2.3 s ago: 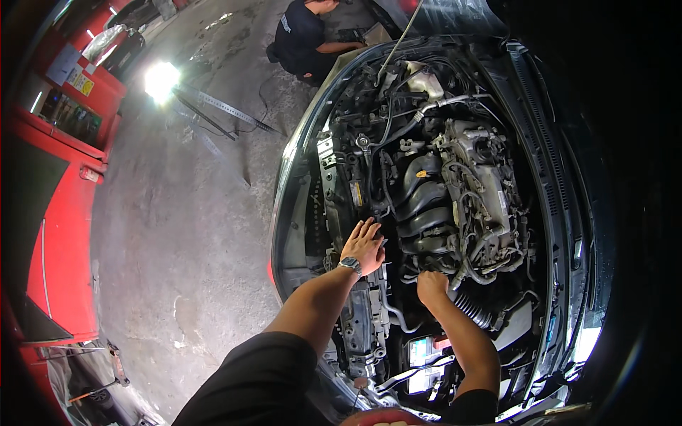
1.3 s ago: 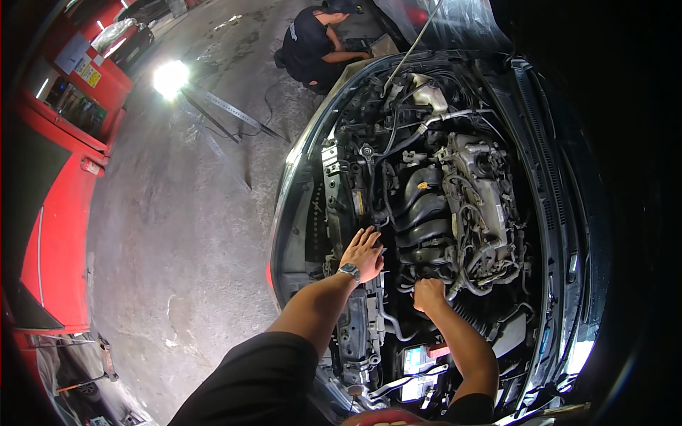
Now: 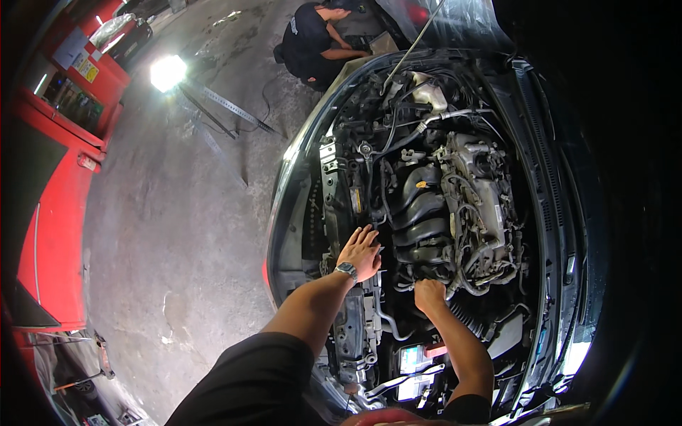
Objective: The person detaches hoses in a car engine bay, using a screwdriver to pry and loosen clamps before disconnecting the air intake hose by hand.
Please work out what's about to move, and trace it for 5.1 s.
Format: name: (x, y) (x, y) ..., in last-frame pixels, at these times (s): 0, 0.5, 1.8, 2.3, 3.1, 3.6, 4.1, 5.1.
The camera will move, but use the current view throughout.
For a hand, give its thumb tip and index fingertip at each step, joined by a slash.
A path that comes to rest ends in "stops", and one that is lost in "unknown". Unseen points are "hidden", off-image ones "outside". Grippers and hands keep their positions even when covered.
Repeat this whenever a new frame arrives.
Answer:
short black rubber breather hose: (460, 273) (460, 273) (460, 273) (460, 273) (484, 252) (485, 253) (489, 257) (481, 259)
right hand: (421, 292)/(420, 293) (422, 299)/(423, 292) (438, 318)/(448, 307) (438, 308)/(453, 300) (482, 239)/(490, 253) (486, 240)/(484, 257) (490, 243)/(489, 259) (478, 250)/(481, 260)

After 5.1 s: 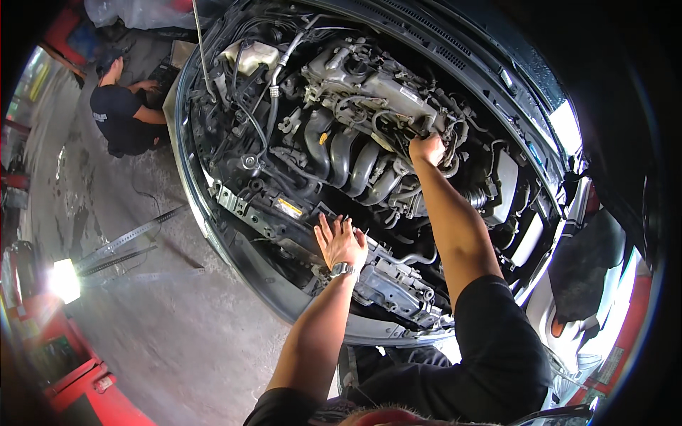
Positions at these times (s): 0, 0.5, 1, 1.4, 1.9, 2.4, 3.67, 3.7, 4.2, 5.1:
short black rubber breather hose: (425, 138) (428, 132) (428, 131) (424, 133) (417, 146) (417, 158) (417, 158) (417, 158) (417, 158) hidden
left hand: (358, 231)/(346, 217) (360, 230)/(349, 216) (364, 223)/(348, 211) (359, 227)/(345, 215) (352, 232)/(341, 219) (341, 233)/(335, 220) (364, 240)/(352, 220) (359, 249)/(352, 227) (208, 371)/(213, 374) (131, 251)/(136, 247)
right hand: (416, 135)/(425, 139) (416, 130)/(429, 138) (421, 122)/(426, 134) (417, 128)/(422, 140) (414, 139)/(418, 145) (463, 156)/(462, 157) (381, 349)/(382, 342) (370, 354)/(372, 349) (289, 297)/(290, 296) (143, 147)/(153, 134)

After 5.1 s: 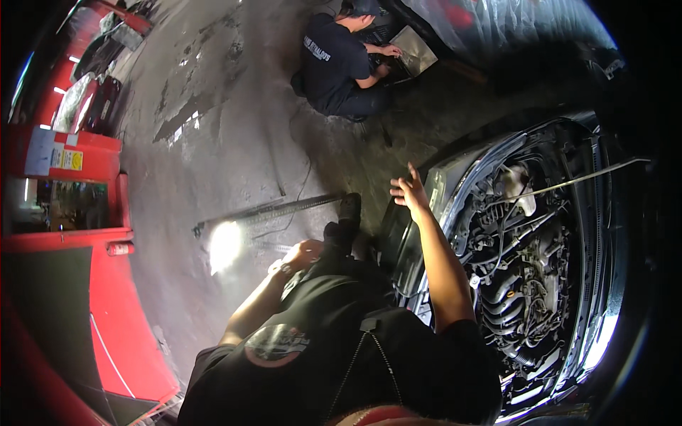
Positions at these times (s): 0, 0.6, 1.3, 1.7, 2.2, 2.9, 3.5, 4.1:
left hand: (320, 250)/(322, 245) (301, 182)/(302, 187) (316, 160)/(315, 167) (325, 148)/(322, 158) (324, 134)/(320, 143) (326, 141)/(324, 151) (333, 140)/(331, 150) (328, 151)/(324, 162)
right hand: (400, 177)/(408, 165) (372, 178)/(378, 188) (388, 184)/(392, 189) (394, 185)/(394, 188) (393, 178)/(392, 181) (396, 186)/(392, 187) (400, 192)/(398, 196) (400, 177)/(394, 181)

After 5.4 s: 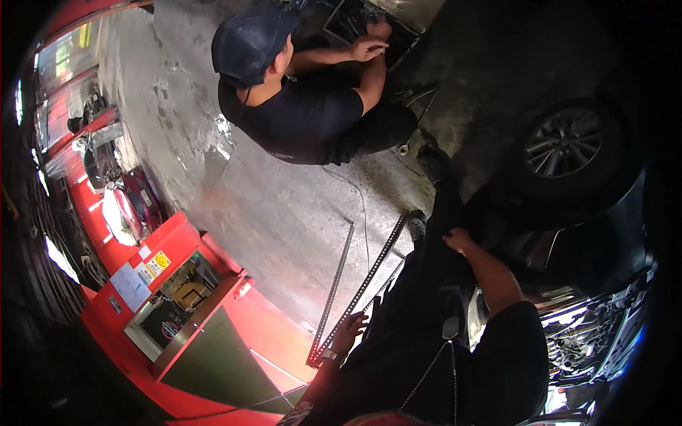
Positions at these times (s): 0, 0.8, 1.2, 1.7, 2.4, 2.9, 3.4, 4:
left hand: (359, 319)/(363, 312) (374, 304)/(368, 292) (414, 271)/(407, 242) (404, 260)/(393, 245) (408, 258)/(396, 244) (411, 254)/(401, 239) (412, 254)/(401, 243) (411, 250)/(399, 238)
right hand: (444, 234)/(449, 232) (450, 239)/(453, 246) (458, 193)/(460, 197) (427, 97)/(427, 104) (386, 83)/(402, 70) (399, 69)/(400, 53) (404, 79)/(393, 62) (396, 69)/(404, 61)

